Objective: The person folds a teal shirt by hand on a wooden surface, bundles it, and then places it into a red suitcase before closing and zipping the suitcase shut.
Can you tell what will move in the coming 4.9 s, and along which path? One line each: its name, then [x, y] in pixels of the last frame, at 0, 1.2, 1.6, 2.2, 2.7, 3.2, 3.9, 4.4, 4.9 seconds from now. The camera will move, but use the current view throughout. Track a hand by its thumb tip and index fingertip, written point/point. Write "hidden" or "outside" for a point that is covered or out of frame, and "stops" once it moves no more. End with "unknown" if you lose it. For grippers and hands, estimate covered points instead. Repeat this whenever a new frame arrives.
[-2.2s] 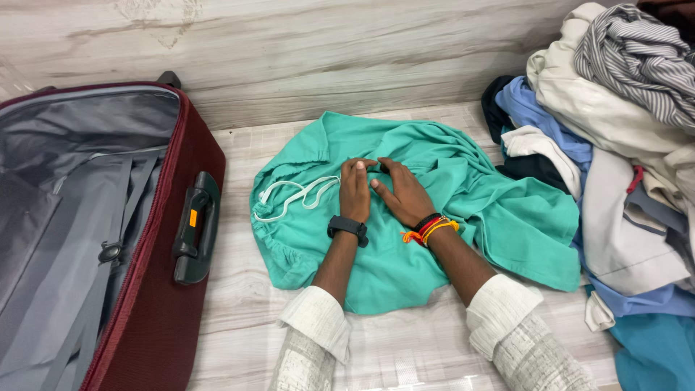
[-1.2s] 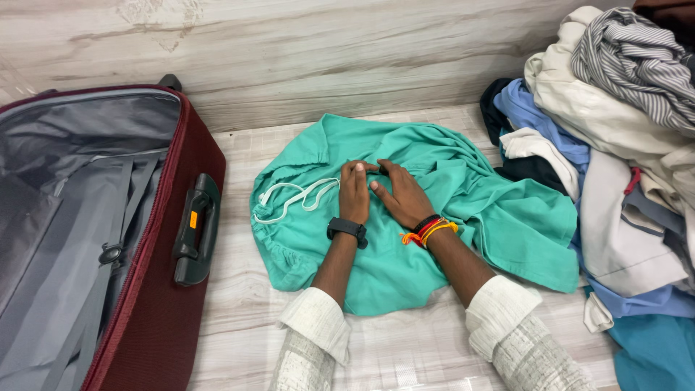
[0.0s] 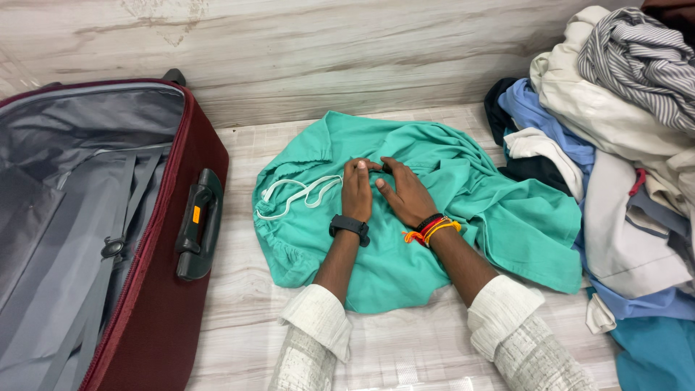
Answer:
teal drawstring garment: [408, 212] [387, 212] [379, 205] [362, 190] [391, 213] [357, 196] [342, 201] [364, 226] [367, 223]
left hand: [360, 163]/[378, 169] [355, 181]/[352, 165] [335, 174]/[336, 151] [279, 113]/[275, 115] [408, 171]/[405, 152] [301, 129]/[293, 135] [273, 107]/[228, 80] [394, 164]/[384, 138] [391, 138]/[380, 164]
right hand: [377, 181]/[385, 159] [398, 180]/[398, 159] [401, 167]/[408, 163] [417, 188]/[416, 179] [430, 124]/[424, 113] [417, 148]/[411, 158] [408, 197]/[412, 183] [478, 113]/[451, 105] [415, 165]/[413, 127]

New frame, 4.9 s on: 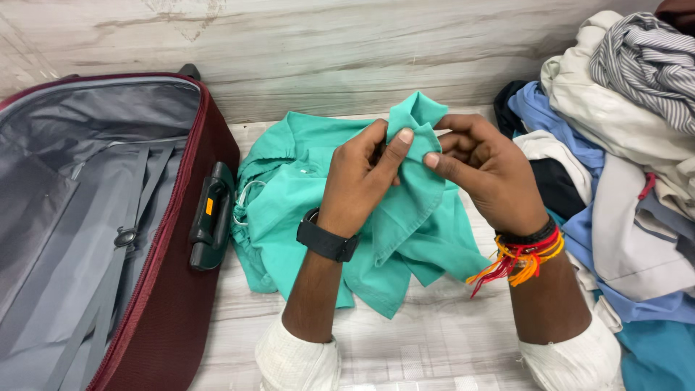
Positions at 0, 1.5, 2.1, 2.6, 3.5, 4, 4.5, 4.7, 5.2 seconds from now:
teal drawstring garment: [382, 217] [386, 221] [377, 211] [385, 222] [375, 206] [371, 209] [375, 225] [375, 223] [378, 214]
left hand: [409, 133]/[396, 160] [417, 139]/[415, 140] [389, 130]/[398, 137] [423, 152]/[421, 155] [377, 140]/[379, 116] [348, 123]/[359, 122] [387, 160]/[386, 161] [392, 166]/[392, 161] [417, 168]/[398, 153]
right hand: [431, 161]/[430, 124] [427, 160]/[427, 128] [442, 144]/[446, 117] [427, 170]/[431, 140] [462, 172]/[453, 151] [517, 104]/[524, 95] [407, 207]/[409, 183] [410, 203]/[410, 198] [434, 127]/[434, 127]

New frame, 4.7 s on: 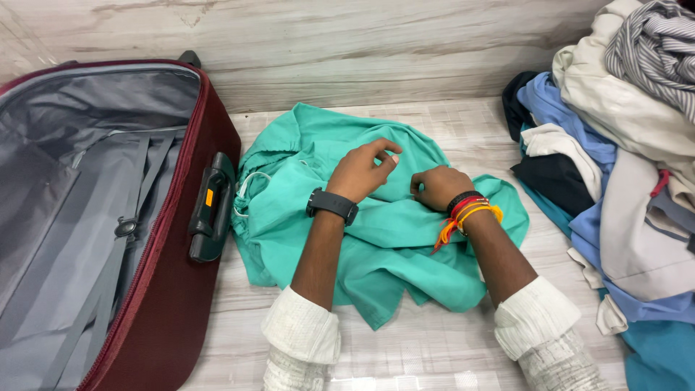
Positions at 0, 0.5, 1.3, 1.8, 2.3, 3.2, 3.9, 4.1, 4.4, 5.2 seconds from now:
teal drawstring garment: [380, 215] [383, 207] [366, 198] [381, 187] [379, 184] [352, 205] [375, 206] [396, 198] [390, 203] [391, 210]
left hand: [398, 158]/[399, 152] [424, 161]/[405, 144] [399, 119]/[384, 84] [384, 188]/[387, 163] [399, 123]/[383, 146] [391, 121]/[388, 127] [410, 122]/[411, 118] [412, 132]/[409, 109] [419, 138]/[415, 137] [427, 135]/[428, 126]
right hand: [416, 196]/[416, 191] [443, 118]/[444, 117] [410, 170]/[415, 164] [489, 96]/[481, 94] [435, 140]/[443, 103] [448, 120]/[440, 118] [409, 166]/[420, 141] [434, 138]/[432, 138] [422, 145]/[430, 135] [433, 141]/[441, 134]

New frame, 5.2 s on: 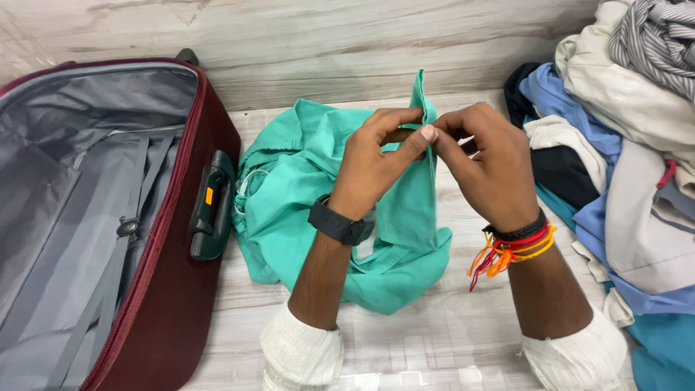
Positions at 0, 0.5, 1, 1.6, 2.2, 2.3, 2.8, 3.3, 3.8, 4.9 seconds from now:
teal drawstring garment: [391, 206] [392, 211] [390, 194] [374, 178] [327, 173] [360, 150] [392, 174] [372, 219] [350, 227] [404, 230]
left hand: [426, 129]/[427, 119] [429, 127]/[427, 130] [406, 120]/[411, 120] [373, 111]/[391, 111] [424, 165]/[424, 101] [437, 197]/[453, 133] [348, 185]/[346, 162] [383, 174]/[402, 151] [355, 165]/[377, 151] [271, 256]/[254, 239]
right hand: [432, 134]/[440, 127] [436, 146]/[438, 128] [461, 126]/[465, 115] [512, 97]/[499, 93] [533, 108]/[538, 88] [575, 104]/[585, 85] [626, 106]/[648, 87] [397, 217]/[399, 185] [387, 283]/[369, 253] [298, 232]/[312, 228]

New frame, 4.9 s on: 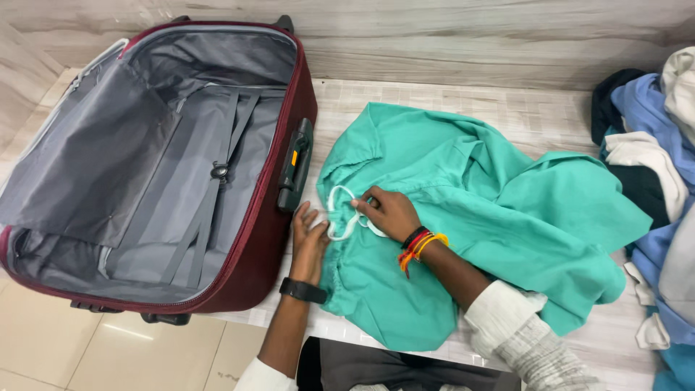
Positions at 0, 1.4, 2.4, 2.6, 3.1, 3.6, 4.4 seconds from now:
teal drawstring garment: [456, 223] [477, 88] [552, 298] [570, 277] [609, 134] [432, 223] [431, 225]
left hand: [324, 222]/[309, 203] [343, 198]/[333, 161] [457, 256]/[449, 248] [471, 270]/[455, 251] [406, 109]/[392, 109] [352, 190]/[337, 171] [404, 191]/[404, 188]
right hand: [353, 205]/[365, 203] [515, 16]/outside [660, 207]/[647, 189] outside/[675, 186] outside [594, 349]/[616, 355] [470, 195]/[461, 181]

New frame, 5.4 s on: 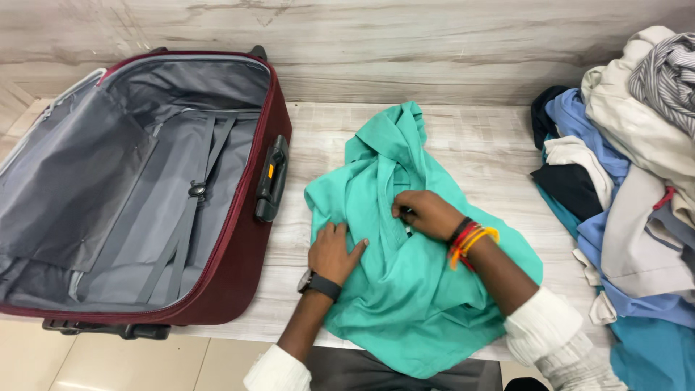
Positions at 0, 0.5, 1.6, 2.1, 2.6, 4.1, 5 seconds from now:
teal drawstring garment: [407, 255] [404, 249] [404, 272] [396, 246] [398, 246] [393, 211] [432, 208]
left hand: [365, 239]/[345, 225] [367, 210]/[375, 214] [372, 306]/[346, 281] [312, 289]/[329, 263] [373, 312]/[365, 279] [320, 242]/[315, 211] [275, 229]/[277, 204]
right hand: [402, 216]/[396, 211] [396, 210]/[385, 199] [440, 216]/[436, 221] [493, 105]/[514, 97] [527, 185]/[540, 178] [421, 187]/[429, 182] [579, 101]/[596, 93]

